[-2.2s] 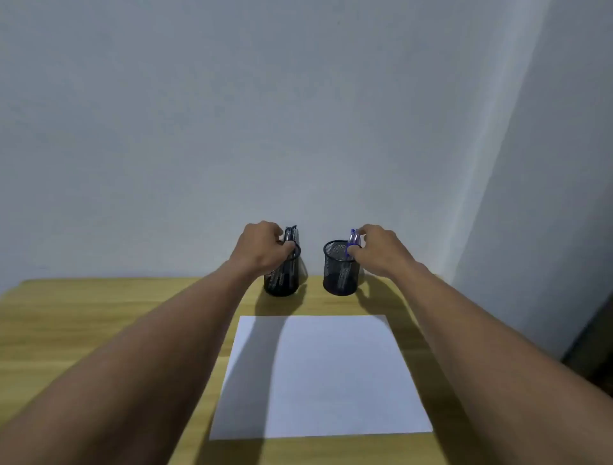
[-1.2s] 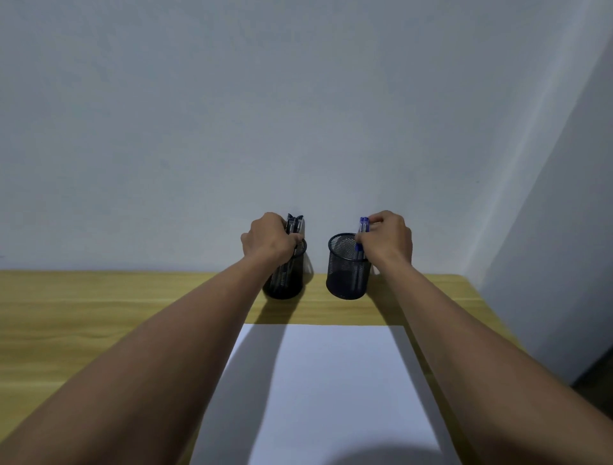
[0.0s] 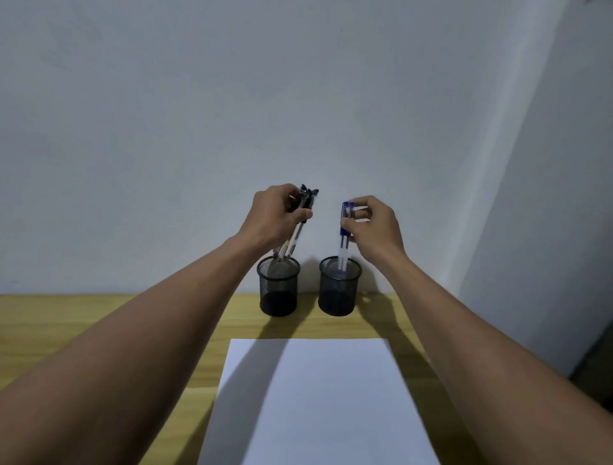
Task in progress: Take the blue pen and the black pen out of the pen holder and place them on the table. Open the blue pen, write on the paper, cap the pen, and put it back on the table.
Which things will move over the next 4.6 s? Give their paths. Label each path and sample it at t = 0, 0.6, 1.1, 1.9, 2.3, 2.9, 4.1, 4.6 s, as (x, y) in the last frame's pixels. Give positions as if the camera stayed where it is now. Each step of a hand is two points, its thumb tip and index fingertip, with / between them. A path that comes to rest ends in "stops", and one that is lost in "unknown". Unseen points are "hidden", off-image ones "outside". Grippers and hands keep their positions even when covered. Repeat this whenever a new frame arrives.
bunch of black pens: (295, 224) (299, 289) (294, 309) (265, 322) stops
blue gel pen: (344, 238) (359, 284) (340, 312) (354, 325) (356, 323) (353, 305) (305, 311) (308, 315)
blue gel pen: (347, 238) (359, 286) (340, 314) hidden hidden (358, 322) stops
blue pen cap: hidden hidden hidden hidden hidden (330, 301) (262, 317) (208, 324)
left hand: (310, 212)/(303, 203) (299, 299)/(300, 290) (297, 313)/(298, 302) (327, 323)/(332, 320) (330, 319)/(334, 320) (317, 301)/(319, 298) (252, 315)/(256, 313) (195, 325)/(198, 321)
right hand: (344, 221)/(346, 206) (364, 287)/(346, 276) (349, 310)/(330, 303) (365, 321)/(352, 322) (369, 319)/(363, 320) (365, 306)/(366, 304) (274, 317)/(277, 317) (282, 318)/(282, 321)

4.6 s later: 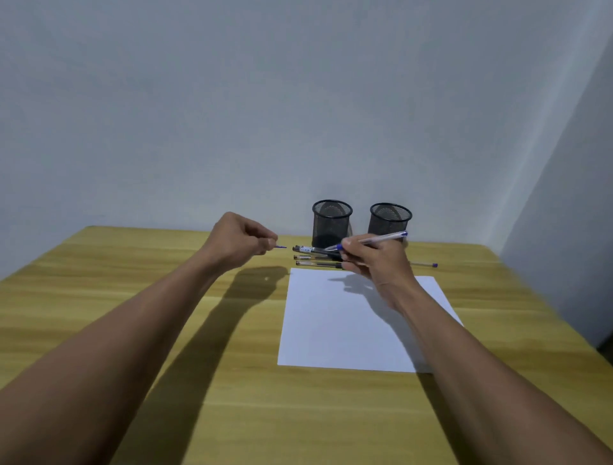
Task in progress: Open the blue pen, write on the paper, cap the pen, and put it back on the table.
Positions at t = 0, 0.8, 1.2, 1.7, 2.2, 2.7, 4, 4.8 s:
blue gel pen: (369, 241) (340, 260) (327, 260) (324, 261) (328, 261) (324, 263) (335, 256) (352, 251)
blue pen cap: (279, 246) (286, 266) (285, 266) (285, 266) (285, 266) (285, 266) (285, 266) (291, 256)
left hand: (268, 245)/(271, 242) (291, 274)/(284, 270) (295, 291)/(283, 278) (296, 292)/(283, 277) (295, 291)/(284, 276) (295, 290)/(283, 276) (296, 291)/(283, 277) (290, 258)/(290, 256)
right hand: (345, 243)/(345, 245) (321, 264)/(316, 269) (307, 263)/(311, 268) (304, 263)/(308, 266) (307, 262)/(310, 266) (304, 266)/(306, 269) (317, 257)/(317, 261) (336, 251)/(337, 252)

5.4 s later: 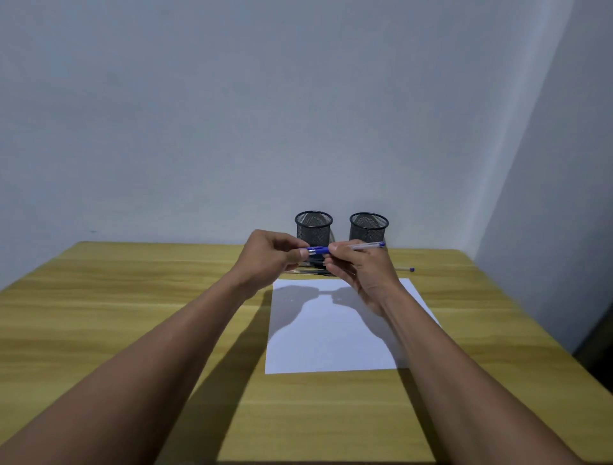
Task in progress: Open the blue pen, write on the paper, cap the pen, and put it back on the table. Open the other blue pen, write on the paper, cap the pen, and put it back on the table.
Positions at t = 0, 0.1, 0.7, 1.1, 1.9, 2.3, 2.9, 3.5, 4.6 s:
blue gel pen: (345, 247) (345, 248) (343, 250) (367, 247) (469, 268) (465, 271) stops
blue gel pen: (397, 269) (397, 269) (397, 269) (397, 269) (397, 269) (397, 269) (389, 266) (402, 255) (319, 248)
blue pen cap: (312, 250) (312, 252) (315, 251) (339, 247) (448, 256) stops
blue pen cap: (356, 266) (356, 266) (356, 266) (356, 266) (356, 266) (356, 266) (366, 261) (376, 256) (277, 258)
left hand: (306, 255)/(305, 252) (305, 256)/(305, 254) (306, 253)/(308, 253) (333, 248)/(334, 247) (480, 306)/(454, 299) (479, 307)/(452, 296) (381, 266)/(380, 269) (372, 255)/(375, 255) (263, 263)/(268, 260)
right hand: (329, 248)/(331, 249) (329, 249)/(331, 249) (351, 250)/(352, 248) (365, 251)/(359, 248) (469, 269)/(466, 270) (464, 270)/(465, 270) (409, 264)/(403, 257) (419, 254)/(414, 255) (308, 252)/(309, 252)

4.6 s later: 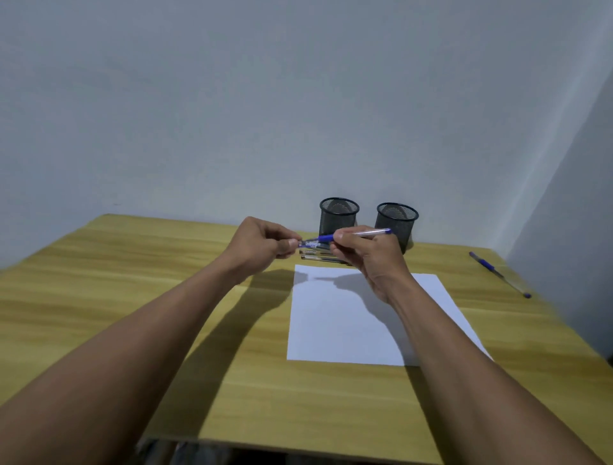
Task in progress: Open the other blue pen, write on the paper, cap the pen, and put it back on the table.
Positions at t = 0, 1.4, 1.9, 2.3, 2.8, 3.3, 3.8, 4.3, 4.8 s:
blue gel pen: (351, 235) (332, 267) (335, 267) (337, 268) (341, 266) (346, 254) (367, 249) (372, 243) (376, 240)
blue pen cap: (303, 243) (283, 268) (283, 268) (283, 268) (283, 268) (288, 265) (311, 251) (336, 244) (340, 242)
left hand: (288, 247)/(293, 244) (295, 294)/(286, 280) (295, 294)/(287, 280) (295, 294)/(287, 280) (296, 295)/(287, 280) (286, 263)/(280, 265) (310, 257)/(310, 251) (332, 249)/(332, 242) (335, 247)/(336, 243)
right hand: (337, 239)/(338, 238) (310, 270)/(313, 275) (314, 271)/(316, 275) (317, 271)/(319, 275) (322, 270)/(322, 274) (331, 254)/(327, 260) (351, 246)/(352, 248) (355, 241)/(357, 243) (383, 241)/(385, 238)

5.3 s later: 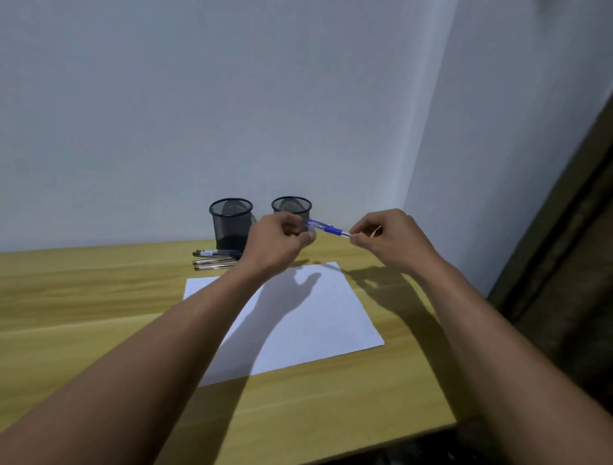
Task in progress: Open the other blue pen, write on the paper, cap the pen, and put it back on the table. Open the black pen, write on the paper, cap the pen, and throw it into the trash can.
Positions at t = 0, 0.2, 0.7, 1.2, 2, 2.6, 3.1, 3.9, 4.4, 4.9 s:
blue gel pen: (348, 235) (392, 247) (389, 256) (380, 258) stops
black gel pen: hidden hidden hidden hidden (231, 252) (227, 248) (212, 235) (231, 239) (239, 239) (224, 276)
blue pen cap: (318, 225) (362, 234) (370, 245) (364, 245) stops
black pen cap: hidden hidden hidden hidden hidden hidden hidden (188, 249) (147, 258) (181, 278)
left hand: (314, 234)/(306, 226) (354, 248)/(342, 233) (373, 258)/(357, 247) (354, 253)/(345, 238) (205, 255)/(212, 247) (197, 248)/(209, 245) (186, 230)/(191, 213) (181, 252)/(185, 248) (142, 262)/(145, 259) (178, 279)/(174, 272)
right hand: (353, 236)/(351, 237) (393, 249)/(388, 252) (390, 254)/(390, 257) (381, 243)/(378, 247) (256, 255)/(255, 261) (250, 242)/(245, 245) (230, 248)/(235, 250) (196, 243)/(198, 245) (210, 244)/(209, 247) (199, 288)/(200, 294)

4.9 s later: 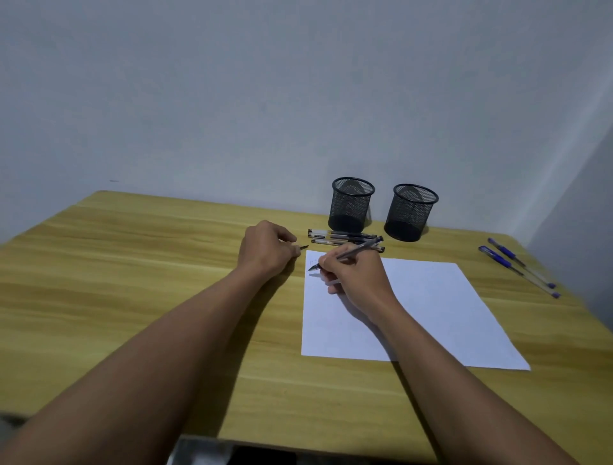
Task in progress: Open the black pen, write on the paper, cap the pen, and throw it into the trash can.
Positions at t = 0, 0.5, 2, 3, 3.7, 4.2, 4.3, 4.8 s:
black gel pen: (348, 254) (344, 259) (355, 258) (385, 230) (413, 222) (388, 230) (390, 229) (440, 243)
black pen cap: (302, 247) (297, 250) (297, 250) (322, 236) (366, 226) (355, 229) (357, 227) (406, 233)
left hand: (299, 248)/(294, 241) (308, 293)/(300, 273) (308, 293)/(299, 273) (315, 236)/(318, 235) (355, 226)/(358, 225) (340, 229)/(346, 230) (344, 226)/(350, 226) (401, 226)/(398, 224)
right hand: (323, 261)/(323, 266) (323, 261)/(326, 268) (337, 262)/(340, 270) (367, 226)/(366, 229) (382, 219)/(387, 223) (402, 229)/(407, 226) (398, 230)/(398, 226) (448, 248)/(439, 245)

